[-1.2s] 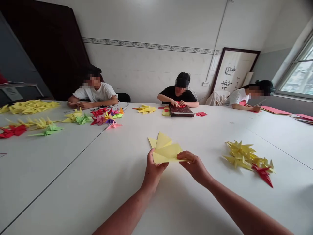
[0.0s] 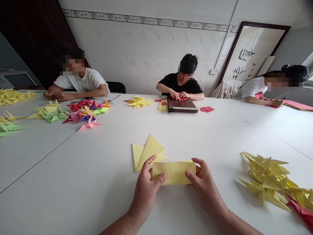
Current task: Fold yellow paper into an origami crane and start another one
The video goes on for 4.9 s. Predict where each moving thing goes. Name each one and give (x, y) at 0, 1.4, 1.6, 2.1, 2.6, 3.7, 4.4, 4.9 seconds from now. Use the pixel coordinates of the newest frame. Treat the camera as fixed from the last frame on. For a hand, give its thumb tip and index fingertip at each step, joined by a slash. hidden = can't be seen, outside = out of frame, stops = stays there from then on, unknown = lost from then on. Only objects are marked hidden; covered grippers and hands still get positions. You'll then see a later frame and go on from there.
yellow origami paper sheet: (174, 173) (175, 176) (175, 176) (175, 176) (171, 192) (178, 196) (181, 220) (171, 186)
left hand: (166, 171)/(155, 156) (167, 173)/(166, 169) (166, 172)/(166, 176) (166, 172)/(164, 178) (172, 176)/(170, 169) (179, 173)/(171, 184) (180, 182)/(177, 173) (165, 161)/(160, 168)
right hand: (188, 168)/(188, 161) (187, 169)/(186, 176) (187, 169)/(185, 174) (187, 169)/(185, 174) (180, 178)/(190, 184) (187, 171)/(184, 180) (178, 191)/(191, 196) (181, 182)/(190, 190)

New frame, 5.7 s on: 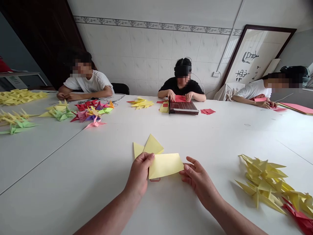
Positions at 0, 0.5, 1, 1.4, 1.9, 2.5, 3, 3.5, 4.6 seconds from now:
yellow origami paper sheet: (165, 165) (171, 168) (172, 176) (174, 187) (177, 187) (178, 189) (180, 190) (185, 190) (188, 197)
left hand: (156, 154)/(152, 161) (158, 155)/(154, 161) (166, 165)/(165, 163) (169, 175)/(163, 182) (163, 182)/(170, 172) (168, 177)/(167, 165) (175, 179)/(178, 181) (176, 184)/(179, 185) (176, 185)/(180, 189)
right hand: (186, 163)/(185, 156) (185, 167)/(188, 172) (186, 166)/(190, 172) (185, 171)/(188, 173) (187, 174)/(192, 175) (190, 223)/(188, 230) (190, 198)/(188, 182) (188, 182)/(187, 185) (191, 186)/(189, 182)

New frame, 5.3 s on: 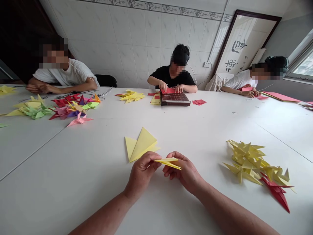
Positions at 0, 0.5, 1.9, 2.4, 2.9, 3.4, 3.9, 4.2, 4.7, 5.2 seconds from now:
yellow origami paper sheet: (167, 163) (165, 157) (167, 160) (167, 160) (173, 173) (171, 170) (168, 172) (165, 176) (165, 173) (169, 171)
left hand: (160, 161)/(162, 161) (159, 159)/(160, 162) (159, 161)/(160, 166) (160, 161)/(160, 167) (164, 171)/(168, 175) (166, 167)/(162, 174) (162, 161)/(161, 169) (161, 163)/(159, 171) (163, 164)/(155, 174) (162, 164)/(158, 173)
right hand: (171, 161)/(168, 161) (171, 160)/(168, 161) (171, 157)/(174, 166) (171, 157)/(174, 166) (171, 166)/(167, 163) (172, 158)/(176, 166) (173, 158)/(176, 165) (169, 166)/(174, 172) (170, 165)/(174, 171) (172, 159)/(175, 166)

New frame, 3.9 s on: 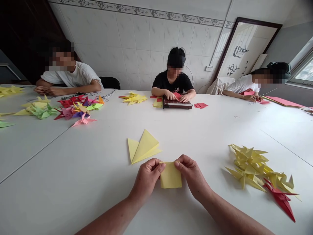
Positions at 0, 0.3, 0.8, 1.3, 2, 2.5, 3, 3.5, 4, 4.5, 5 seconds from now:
yellow origami paper sheet: (171, 175) (167, 179) (168, 176) (172, 174) (168, 173) (167, 174) (166, 166) (162, 162) (166, 165) stops
left hand: (165, 164)/(164, 172) (164, 165)/(162, 173) (165, 167)/(157, 176) (164, 167)/(160, 176) (166, 162)/(161, 171) (163, 162)/(157, 171) (160, 158)/(160, 156) (155, 155)/(153, 155) (164, 159)/(162, 163) stops
right hand: (176, 161)/(179, 169) (172, 169)/(177, 175) (173, 168)/(177, 174) (175, 162)/(178, 169) (169, 158)/(171, 162) (174, 156)/(179, 161) (170, 159)/(174, 167) (174, 157)/(171, 164) (175, 158)/(169, 151) (177, 155)/(170, 154) (179, 154)/(171, 156)

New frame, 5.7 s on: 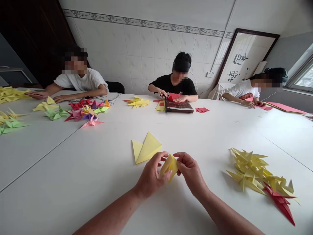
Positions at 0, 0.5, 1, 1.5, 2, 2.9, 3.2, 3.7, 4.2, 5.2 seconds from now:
yellow origami paper sheet: (169, 168) (165, 168) (165, 173) (168, 169) (168, 170) (173, 173) stops
left hand: (169, 171)/(169, 156) (157, 155)/(156, 150) (162, 160)/(163, 155) (166, 186)/(166, 171) (159, 179)/(164, 187) (162, 172)/(157, 178) (162, 170)/(159, 176) (162, 168)/(159, 172) stops
right hand: (177, 163)/(173, 159) (182, 179)/(170, 173) (177, 181)/(169, 184) (169, 179)/(168, 185) (180, 183)/(165, 178) (180, 201)/(172, 190) (179, 201)/(172, 192) (178, 201)/(171, 192) (179, 201)/(173, 193) (169, 216)/(166, 185)

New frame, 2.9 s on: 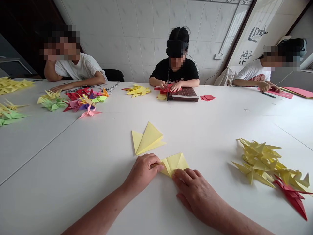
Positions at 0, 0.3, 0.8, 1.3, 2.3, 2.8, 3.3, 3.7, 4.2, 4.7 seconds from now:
yellow origami paper sheet: (174, 165) (173, 165) (174, 166) (173, 165) (173, 165) (172, 164) (169, 165) (168, 165) (171, 167) (171, 176)
left hand: (161, 165)/(156, 171) (162, 162)/(158, 168) (162, 160)/(159, 165) (162, 160)/(160, 164) (162, 161)/(160, 165) (161, 160)/(159, 162) (151, 158)/(153, 158) (162, 204)/(169, 176) (161, 186)/(162, 165) (165, 189)/(168, 168)
right hand: (181, 194)/(172, 183) (180, 194)/(173, 185) (179, 195)/(172, 185) (180, 194)/(173, 187) (169, 208)/(166, 178) (168, 210)/(165, 178) (167, 209)/(164, 177) (169, 206)/(163, 177) (164, 208)/(161, 179) (185, 192)/(179, 168)

